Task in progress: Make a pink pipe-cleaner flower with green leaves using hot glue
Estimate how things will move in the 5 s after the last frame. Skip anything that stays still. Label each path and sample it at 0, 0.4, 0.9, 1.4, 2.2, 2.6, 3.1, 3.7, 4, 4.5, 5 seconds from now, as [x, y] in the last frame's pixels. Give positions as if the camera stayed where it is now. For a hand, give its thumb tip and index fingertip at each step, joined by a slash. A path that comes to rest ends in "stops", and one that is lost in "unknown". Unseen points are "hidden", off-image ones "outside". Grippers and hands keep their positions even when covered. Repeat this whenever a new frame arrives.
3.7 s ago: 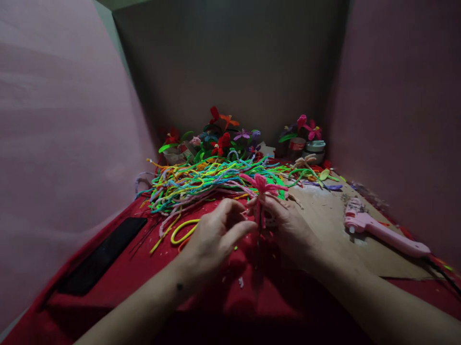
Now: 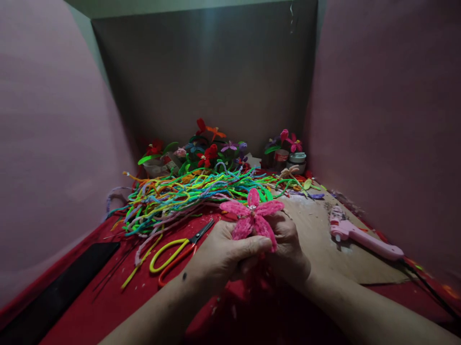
pink pipe-cleaner flower: [253, 216] [256, 210] [261, 208] [261, 200] [257, 202] [255, 206] [250, 200] [253, 203] [256, 203] [253, 204] [251, 200]
left hand: [268, 242]/[248, 258] [248, 227]/[242, 234] [235, 223]/[240, 200] [252, 226]/[255, 225] [247, 221]/[250, 229] [243, 227]/[245, 230] [243, 219]/[246, 233] [244, 226]/[246, 237] [254, 231]/[252, 228] [250, 226]/[249, 232] [244, 221]/[246, 232]
right hand: [248, 234]/[247, 238] [254, 219]/[251, 229] [256, 214]/[250, 222] [255, 209]/[249, 215] [249, 214]/[242, 214] [245, 214]/[241, 209] [247, 215]/[233, 210] [248, 216]/[240, 216] [250, 213]/[244, 215] [248, 214]/[242, 223] [245, 215]/[237, 219]

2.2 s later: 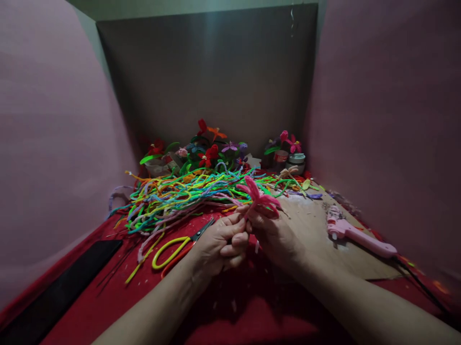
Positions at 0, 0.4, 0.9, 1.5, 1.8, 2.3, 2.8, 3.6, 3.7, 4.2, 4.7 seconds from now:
left hand: [247, 219]/[250, 226] [243, 225]/[245, 228] [243, 217]/[246, 230] [244, 223]/[246, 234] [253, 229]/[252, 226] [249, 224]/[249, 230] [244, 219]/[246, 229] [248, 235]/[250, 231] [244, 234]/[249, 229] [248, 217]/[247, 229] [249, 223]/[251, 231]

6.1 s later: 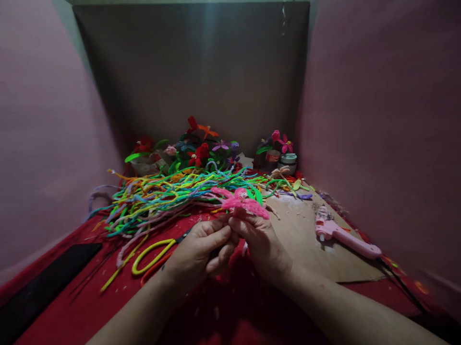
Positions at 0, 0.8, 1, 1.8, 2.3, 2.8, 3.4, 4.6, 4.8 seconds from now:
left hand: [232, 227]/[234, 245] [232, 226]/[236, 235] [230, 223]/[227, 241] [225, 222]/[230, 237] [224, 234]/[229, 238] [222, 223]/[227, 233] [227, 234]/[232, 240] [228, 235]/[234, 244] [228, 225]/[232, 240]
right hand: [232, 221]/[225, 225] [231, 220]/[222, 216] [230, 219]/[222, 217] [232, 220]/[229, 221] [230, 224]/[230, 223] [228, 222]/[223, 223] [229, 222]/[227, 223] [228, 222]/[225, 220] [227, 223]/[219, 219]

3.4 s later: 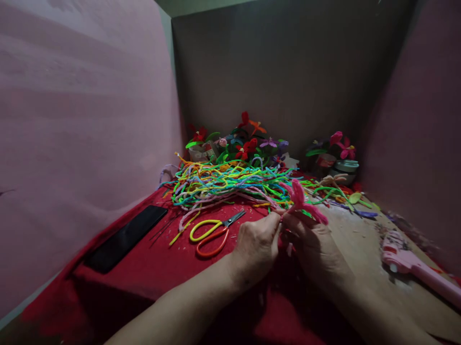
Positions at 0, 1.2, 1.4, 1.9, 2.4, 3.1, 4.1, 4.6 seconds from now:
left hand: [281, 227]/[284, 235] [283, 229]/[286, 238] [288, 219]/[289, 234] [290, 217]/[290, 232] [290, 228]/[287, 226] [287, 217]/[289, 225] [287, 219]/[288, 233] [287, 219]/[289, 231]
right hand: [286, 216]/[284, 217] [287, 216]/[281, 213] [287, 216]/[277, 211] [290, 215]/[285, 211] [291, 215]/[286, 214] [288, 217]/[281, 218] [287, 216]/[275, 215] [286, 215]/[277, 210]

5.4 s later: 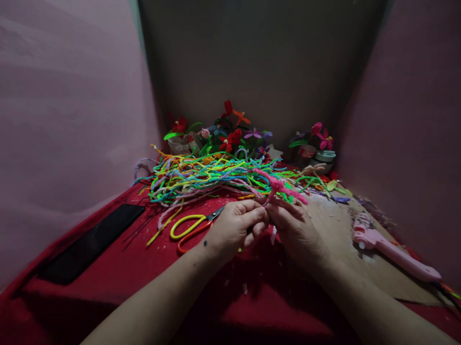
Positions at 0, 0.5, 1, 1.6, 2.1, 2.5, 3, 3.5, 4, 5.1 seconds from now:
left hand: [268, 208]/[266, 222] [270, 208]/[269, 223] [266, 209]/[264, 226] [265, 206]/[266, 216] [263, 217]/[266, 222] [265, 209]/[265, 221] [268, 207]/[267, 219] stops

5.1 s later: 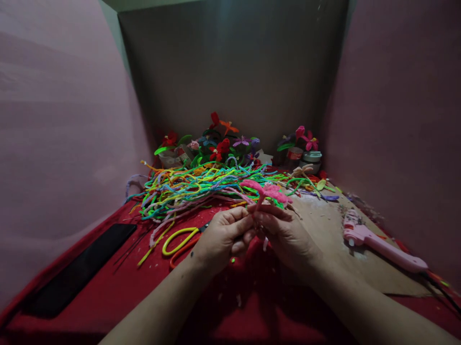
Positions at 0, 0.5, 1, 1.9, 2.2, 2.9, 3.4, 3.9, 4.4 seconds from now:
pink pipe-cleaner flower: [264, 195] [267, 195] [280, 181] [267, 192] [272, 194] [276, 196] [255, 180] [260, 191] [265, 192]
left hand: [256, 215]/[253, 225] [256, 216]/[259, 225] [269, 204]/[269, 212] [254, 216]/[251, 236] [257, 217]/[259, 228] [266, 216]/[271, 223] [246, 198]/[246, 209] [246, 213]/[250, 215] [250, 213]/[250, 223]
right hand: [257, 216]/[254, 211] [257, 216]/[257, 215] [269, 199]/[264, 200] [258, 207]/[259, 208] [261, 207]/[263, 211] [264, 211]/[265, 211] [245, 199]/[241, 197] [250, 212]/[245, 209] [252, 208]/[250, 205]

